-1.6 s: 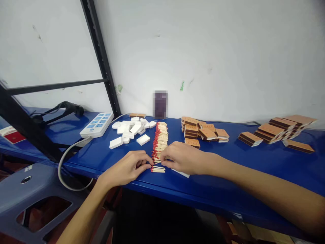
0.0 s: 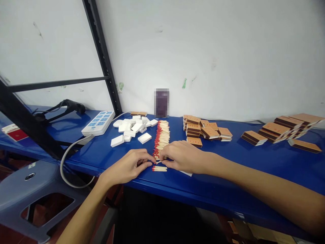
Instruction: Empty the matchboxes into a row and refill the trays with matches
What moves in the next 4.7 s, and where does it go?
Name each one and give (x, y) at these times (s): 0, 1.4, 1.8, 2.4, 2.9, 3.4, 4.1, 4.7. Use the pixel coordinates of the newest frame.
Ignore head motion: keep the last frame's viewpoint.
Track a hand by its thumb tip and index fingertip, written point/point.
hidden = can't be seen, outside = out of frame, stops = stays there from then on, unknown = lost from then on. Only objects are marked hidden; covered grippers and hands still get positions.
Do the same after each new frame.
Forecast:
right hand: (165, 161)/(162, 163) (166, 159)/(165, 164) (166, 157)/(164, 160) (169, 157)/(169, 160) (168, 162)/(167, 164) (166, 164)/(167, 167) (185, 168)/(176, 162) (170, 183)/(161, 166)

